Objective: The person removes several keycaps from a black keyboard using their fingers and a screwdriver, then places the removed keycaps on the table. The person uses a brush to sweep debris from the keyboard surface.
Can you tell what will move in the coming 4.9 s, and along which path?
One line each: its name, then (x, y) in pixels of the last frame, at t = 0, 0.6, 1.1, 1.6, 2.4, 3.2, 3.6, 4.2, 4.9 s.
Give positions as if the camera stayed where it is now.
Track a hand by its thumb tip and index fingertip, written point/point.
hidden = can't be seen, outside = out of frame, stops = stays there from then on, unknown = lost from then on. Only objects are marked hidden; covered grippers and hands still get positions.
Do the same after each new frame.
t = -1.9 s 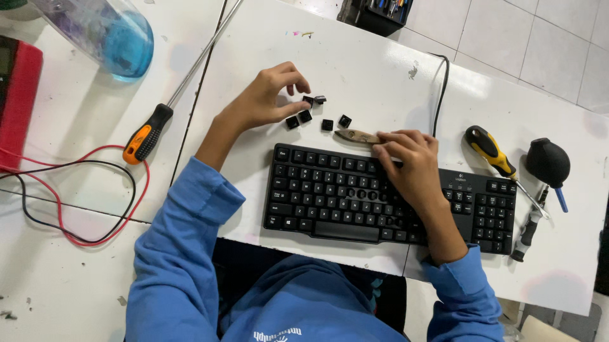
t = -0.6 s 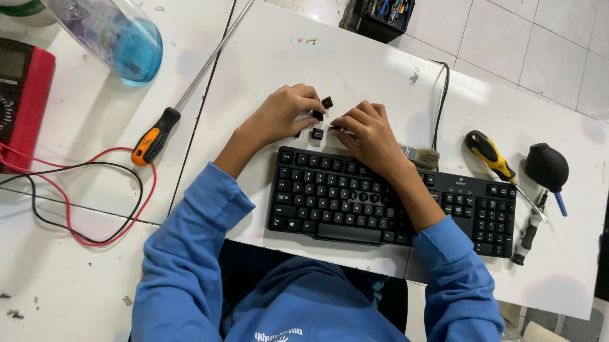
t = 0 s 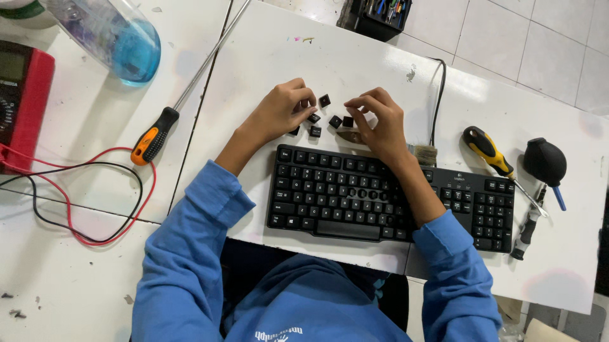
black keycap: (294, 131) (294, 131) (293, 111) (299, 102) stops
black keycap: (335, 122) (335, 122) (335, 122) (335, 122) (352, 158) (353, 189) stops
left hand: (313, 109)/(313, 107) (313, 127)/(311, 98) (291, 121)/(294, 108) (297, 105)/(297, 105) (302, 95)/(297, 93) (299, 96)/(293, 94) (298, 96)/(293, 94) (303, 98)/(301, 93) (308, 100)/(304, 94)
right hand: (349, 108)/(345, 106) (356, 126)/(355, 117) (350, 123)/(351, 120) (334, 127)/(338, 113) (353, 168)/(348, 151) (357, 197)/(353, 194) (354, 202)/(356, 197) (373, 186)/(370, 192) (352, 128)/(340, 111)

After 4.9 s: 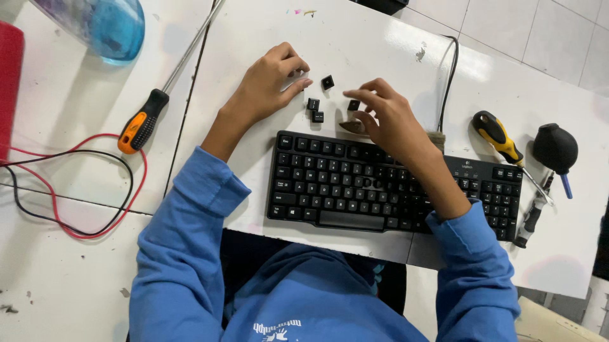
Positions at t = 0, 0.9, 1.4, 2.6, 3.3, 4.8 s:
black keycap: (353, 105) (357, 104) (359, 105) (372, 179) stops
right hand: (357, 113)/(345, 94) (345, 115)/(355, 95) (361, 117)/(352, 99) (372, 189)/(369, 174) (370, 190)/(372, 177) (369, 188)/(371, 184)

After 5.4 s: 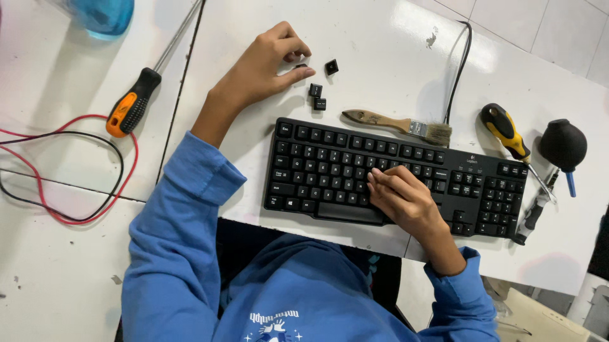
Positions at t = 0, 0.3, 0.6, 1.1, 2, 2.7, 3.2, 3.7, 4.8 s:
black keycap: (331, 67) (331, 67) (331, 67) (331, 67) (331, 67) (331, 67) (333, 70) (380, 117) (391, 180)
left hand: (313, 74)/(310, 59) (307, 82)/(310, 65) (303, 84)/(309, 68) (308, 81)/(309, 68) (308, 78)/(309, 68) (311, 73)/(314, 57) (332, 77)/(343, 70) (385, 128)/(389, 105) (384, 158)/(384, 146)
right hand: (367, 183)/(371, 181) (367, 182)/(374, 185) (367, 183)/(372, 185) (369, 189)/(380, 197) (370, 183)/(371, 176) (370, 182)/(382, 196) (426, 160)/(419, 175) (384, 137)/(395, 120) (387, 190)/(388, 185)

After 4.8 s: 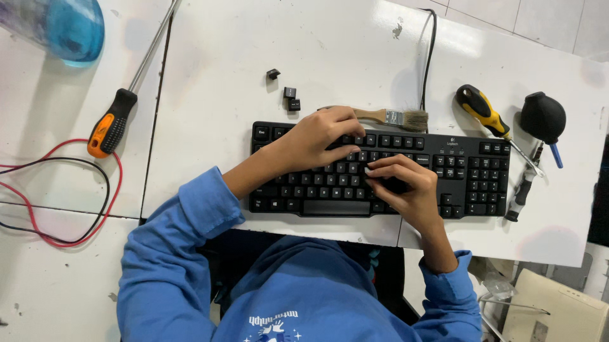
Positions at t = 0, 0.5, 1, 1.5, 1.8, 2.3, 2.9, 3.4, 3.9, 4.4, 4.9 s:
black keycap: (273, 74) (273, 74) (273, 74) (273, 74) (273, 74) (273, 74) (274, 73) (279, 73) (368, 173) (380, 212) (378, 177)
left hand: (359, 148)/(358, 136) (357, 148)/(357, 137) (356, 148)/(358, 136) (356, 149)/(357, 137) (356, 149)/(356, 138) (340, 116)/(341, 108) (275, 78)/(281, 62) (279, 80)/(283, 72) (367, 172)/(386, 157) (377, 226)/(399, 168) (359, 142)/(363, 112)
right hand: (366, 179)/(366, 174) (367, 173)/(365, 176) (364, 175)/(364, 175) (363, 175)/(361, 172) (362, 176)/(362, 174) (358, 173)/(365, 184) (361, 172)/(368, 184) (409, 155)/(398, 165) (364, 182)/(375, 163) (383, 220)/(378, 213) (378, 179)/(375, 173)

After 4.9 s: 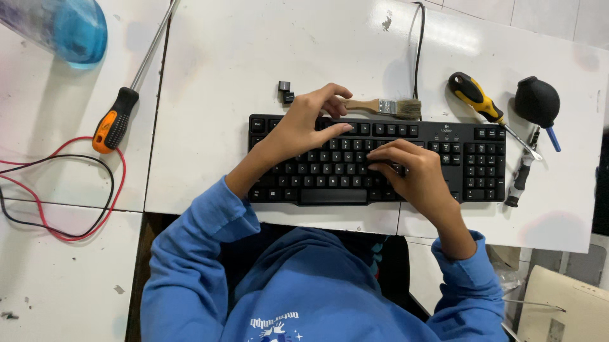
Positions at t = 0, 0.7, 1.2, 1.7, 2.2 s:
left hand: (351, 129)/(353, 98) (345, 131)/(348, 112) (349, 150)/(349, 146) (368, 203)/(384, 160) (353, 153)/(359, 131)

